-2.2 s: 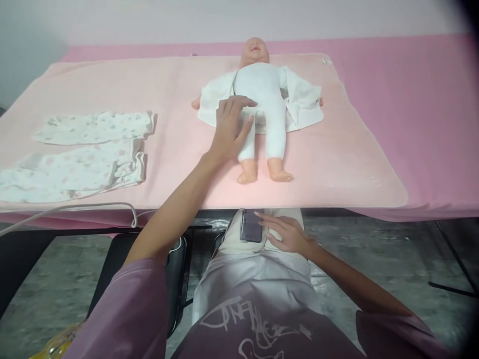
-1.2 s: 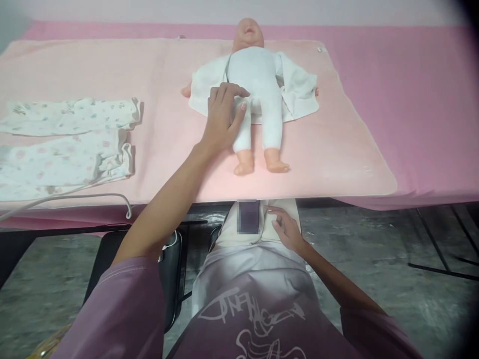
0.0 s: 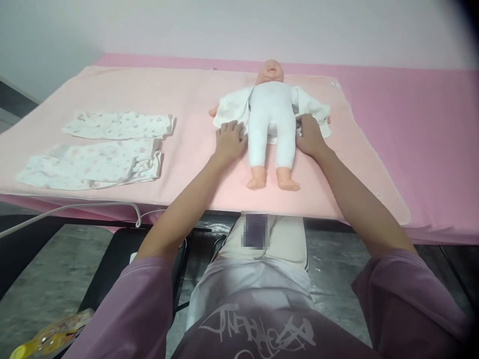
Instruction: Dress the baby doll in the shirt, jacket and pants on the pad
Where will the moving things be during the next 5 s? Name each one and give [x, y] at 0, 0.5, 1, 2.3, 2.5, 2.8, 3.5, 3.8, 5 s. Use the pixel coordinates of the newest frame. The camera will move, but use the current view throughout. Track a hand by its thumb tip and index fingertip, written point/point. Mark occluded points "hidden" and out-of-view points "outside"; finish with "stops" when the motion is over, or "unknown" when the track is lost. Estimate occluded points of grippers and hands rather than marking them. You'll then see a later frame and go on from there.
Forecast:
left hand: [248, 132]/[245, 125] [259, 136]/[253, 124] [253, 136]/[252, 134] [251, 130]/[245, 128] [250, 130]/[245, 129] [249, 130]/[246, 125] [250, 129]/[247, 128] [249, 130]/[246, 128] [253, 141]/[249, 142]
right hand: [289, 124]/[292, 121] [283, 132]/[288, 131] [285, 133]/[292, 133] [287, 132]/[292, 135] [287, 133]/[291, 135] [288, 133]/[292, 134] [289, 132]/[291, 133] [290, 133]/[292, 134] [287, 139]/[290, 138]

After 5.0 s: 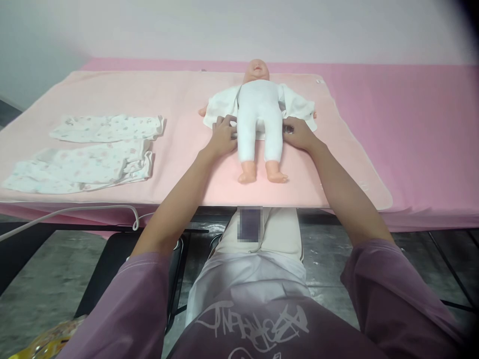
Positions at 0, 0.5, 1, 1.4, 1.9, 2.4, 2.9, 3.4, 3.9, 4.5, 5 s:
white patterned baby jacket: [260, 109] [260, 109] [260, 111] [260, 112] [258, 112] [257, 91] [255, 102] [259, 112] [256, 99] [262, 110] [262, 112]
left hand: [243, 139]/[240, 140] [243, 142]/[238, 143] [233, 124]/[223, 116] [216, 125]/[205, 122] [205, 120]/[201, 124] [265, 118]/[259, 116] [234, 100]/[233, 124] [259, 83]/[260, 72] [260, 118]/[252, 112] [190, 130]/[187, 134] [216, 229]/[212, 226]
right hand: [276, 135]/[279, 135] [273, 141]/[280, 139] [290, 121]/[294, 117] [291, 129]/[299, 130] [304, 128]/[317, 129] [262, 119]/[267, 119] [277, 100]/[277, 103] [268, 84]/[268, 78] [264, 118]/[276, 115] [324, 133]/[329, 137] [290, 230]/[290, 234]

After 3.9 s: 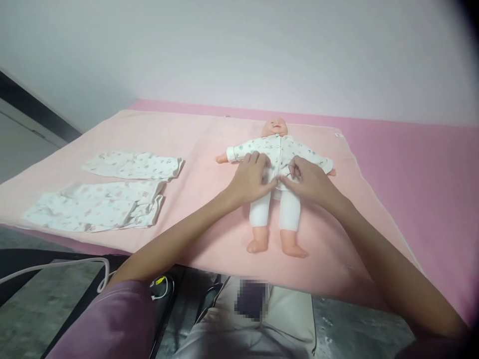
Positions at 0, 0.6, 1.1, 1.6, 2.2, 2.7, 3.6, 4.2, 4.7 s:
white patterned baby jacket: [275, 158] [281, 166] stops
white patterned baby pants: [134, 165] [134, 165] [134, 165] [134, 165] [134, 165] [134, 165] [134, 165] [134, 165] [151, 144]
left hand: [278, 178]/[270, 169] [206, 175]/[203, 180] [212, 302]/[209, 296] [254, 253]/[252, 248] [251, 264]/[250, 261] [245, 262]/[248, 261] [170, 156]/[154, 159] [190, 164]/[170, 168] [180, 139]/[162, 140]
right hand: [282, 177]/[295, 176] [348, 196]/[354, 203] [304, 327]/[303, 332] [280, 289]/[278, 291] [276, 287]/[274, 289] [275, 287]/[273, 290] [275, 289]/[273, 291] [275, 287]/[272, 293] [288, 294]/[279, 298]

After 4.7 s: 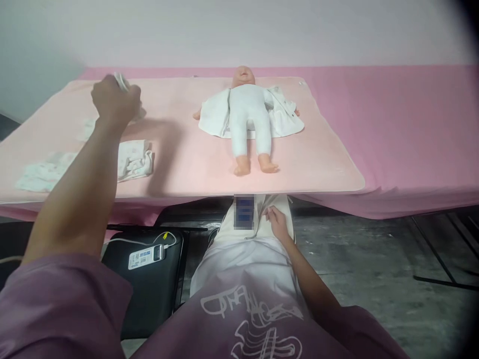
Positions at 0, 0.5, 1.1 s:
white patterned baby pants: [120, 104] [272, 185] [284, 264]
left hand: [150, 92]/[132, 94] [259, 215]/[257, 219] [279, 236]/[277, 232]
right hand: [269, 207]/[265, 216] [282, 193]/[281, 186] [298, 272]/[300, 263]

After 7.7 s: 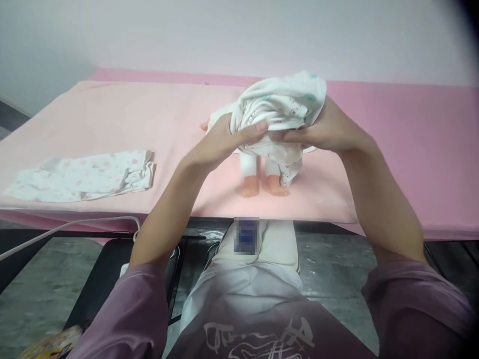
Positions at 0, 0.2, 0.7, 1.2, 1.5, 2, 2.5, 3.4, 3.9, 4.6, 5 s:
white patterned baby pants: [279, 115] [261, 152] [256, 185] [252, 175] [259, 170] [261, 168] [262, 167] [263, 165] stops
left hand: [272, 121]/[262, 129] [263, 166]/[257, 152] [243, 190]/[242, 190] [242, 173]/[241, 166] [240, 179]/[239, 162] [277, 150]/[277, 151] [270, 143]/[272, 144] [265, 162]/[268, 157] [266, 153]/[272, 148] [265, 145]/[272, 135] [263, 164]/[274, 153]
right hand: [277, 134]/[271, 110] [263, 153]/[267, 145] [261, 186]/[261, 180] [261, 177]/[256, 174] [274, 166]/[275, 157] [281, 161]/[281, 157] [280, 164]/[267, 156] [277, 163]/[270, 156] [272, 176]/[265, 163] [271, 175]/[275, 162] [265, 161]/[259, 150]

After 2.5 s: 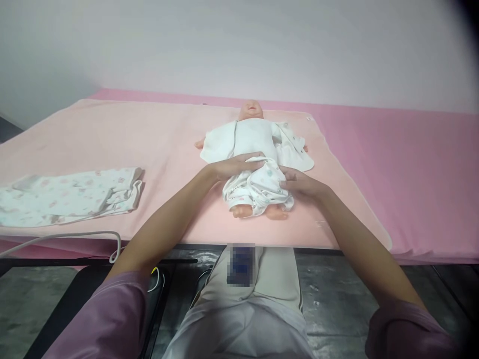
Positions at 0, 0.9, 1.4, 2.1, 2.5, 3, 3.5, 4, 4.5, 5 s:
white patterned baby pants: [258, 187] [259, 185] [259, 182] [260, 181] [260, 184] [260, 182] [260, 180] [258, 177] [258, 187] [262, 194]
left hand: [267, 163]/[269, 164] [262, 183]/[265, 177] [263, 174]/[269, 168] [262, 165]/[269, 155] [259, 185]/[271, 173] [255, 185]/[255, 177] [253, 173]/[253, 167] [240, 170]/[255, 163] [255, 177]/[258, 180] [254, 186]/[263, 182]
right hand: [278, 186]/[263, 176] [274, 184]/[266, 176] [269, 198]/[262, 183] [268, 197]/[272, 182] [262, 182]/[255, 169] [277, 185]/[261, 169] [272, 197]/[256, 174] [269, 153]/[266, 157] [269, 164]/[258, 160] [272, 164]/[259, 162]

